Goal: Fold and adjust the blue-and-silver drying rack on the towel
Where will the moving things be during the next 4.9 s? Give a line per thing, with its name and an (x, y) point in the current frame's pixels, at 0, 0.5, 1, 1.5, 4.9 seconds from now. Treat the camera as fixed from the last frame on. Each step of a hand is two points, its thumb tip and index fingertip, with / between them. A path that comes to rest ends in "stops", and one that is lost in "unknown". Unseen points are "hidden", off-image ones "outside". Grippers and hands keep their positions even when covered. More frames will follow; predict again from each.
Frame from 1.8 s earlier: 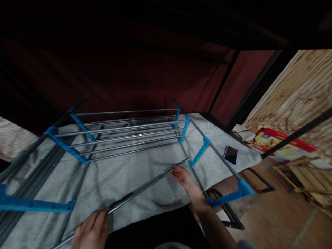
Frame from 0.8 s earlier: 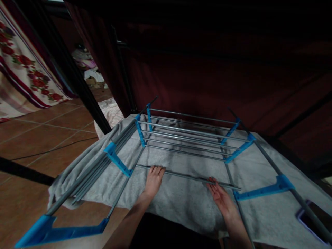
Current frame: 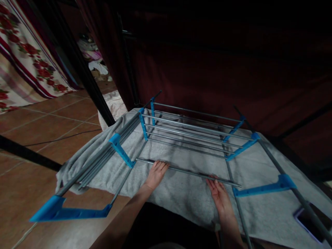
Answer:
blue-and-silver rack frame: (188, 136) (188, 136) (188, 136) (188, 136) (197, 136)
left hand: (165, 170)/(170, 166) (166, 170)/(170, 169) (169, 171)/(169, 168) (168, 168)/(167, 166) (164, 167)/(162, 164)
right hand: (215, 182)/(217, 181) (219, 181)/(219, 180) (219, 182)/(221, 180) (217, 179)/(220, 180) (245, 197)/(240, 197)

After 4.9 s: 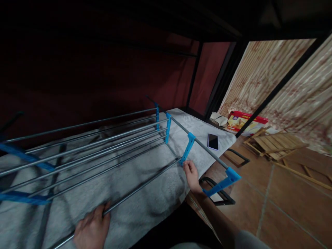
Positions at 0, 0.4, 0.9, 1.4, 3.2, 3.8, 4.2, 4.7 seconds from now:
silver metal rod: (140, 187) (134, 191) (132, 191) (131, 190) (79, 201) (73, 189) (81, 188) (103, 186)
blue-and-silver rack frame: (124, 147) (120, 151) (117, 151) (116, 150) (115, 149) (113, 144) (114, 146) (117, 145)
left hand: (106, 211)/(104, 208) (104, 212)/(106, 210) (97, 216)/(102, 208) (91, 220)/(96, 209) outside outside/(1, 247) outside/(15, 243) unknown
right hand: (185, 164)/(184, 166) (187, 160)/(186, 158) (182, 159)/(183, 156) (179, 153)/(180, 154) (177, 148)/(178, 146) (174, 146)/(175, 144) (173, 146)/(174, 145) (171, 161)/(171, 159)

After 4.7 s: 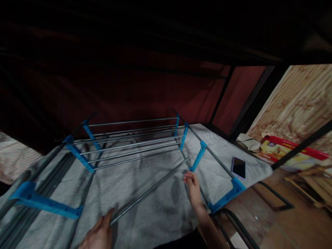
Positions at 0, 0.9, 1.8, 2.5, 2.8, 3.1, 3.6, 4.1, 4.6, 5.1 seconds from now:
silver metal rod: (128, 182) (153, 188) (150, 192) (145, 197) (145, 199) (146, 199) (147, 200) (146, 198) (145, 195) (142, 194)
right hand: (189, 176)/(189, 174) (180, 173)/(180, 174) (181, 176)/(181, 175) (183, 176)/(184, 175) (184, 178)/(185, 175) (184, 176)/(184, 175) (186, 181)/(186, 177) (183, 177)/(183, 175) stops

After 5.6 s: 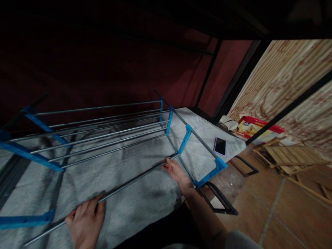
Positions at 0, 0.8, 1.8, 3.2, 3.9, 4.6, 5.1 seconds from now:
left hand: (101, 202)/(101, 197) (101, 201)/(101, 197) (101, 202)/(101, 197) (100, 203)/(100, 198) (101, 203)/(100, 201) (93, 214)/(89, 210) (44, 237)/(39, 241)

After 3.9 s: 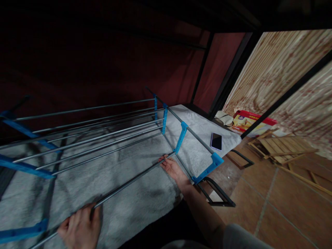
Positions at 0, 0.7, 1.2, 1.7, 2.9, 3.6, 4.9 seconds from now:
silver metal rod: (130, 182) (125, 185) (126, 188) (124, 189) (126, 186) (128, 184) (125, 185)
left hand: (97, 208)/(96, 207) (88, 221)/(84, 217) outside outside (66, 235)/(71, 228) (71, 230)/(73, 225) (72, 229)/(78, 222)

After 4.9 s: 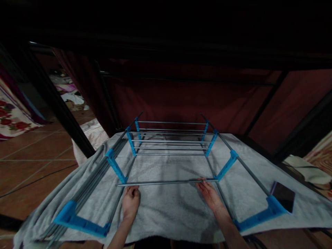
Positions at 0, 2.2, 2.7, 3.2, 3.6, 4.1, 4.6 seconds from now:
right hand: (203, 181)/(203, 180) (201, 176)/(202, 179) (202, 177)/(203, 179) (202, 179)/(204, 182) (197, 184)/(196, 188) (175, 186)/(170, 181) (177, 185)/(169, 182)

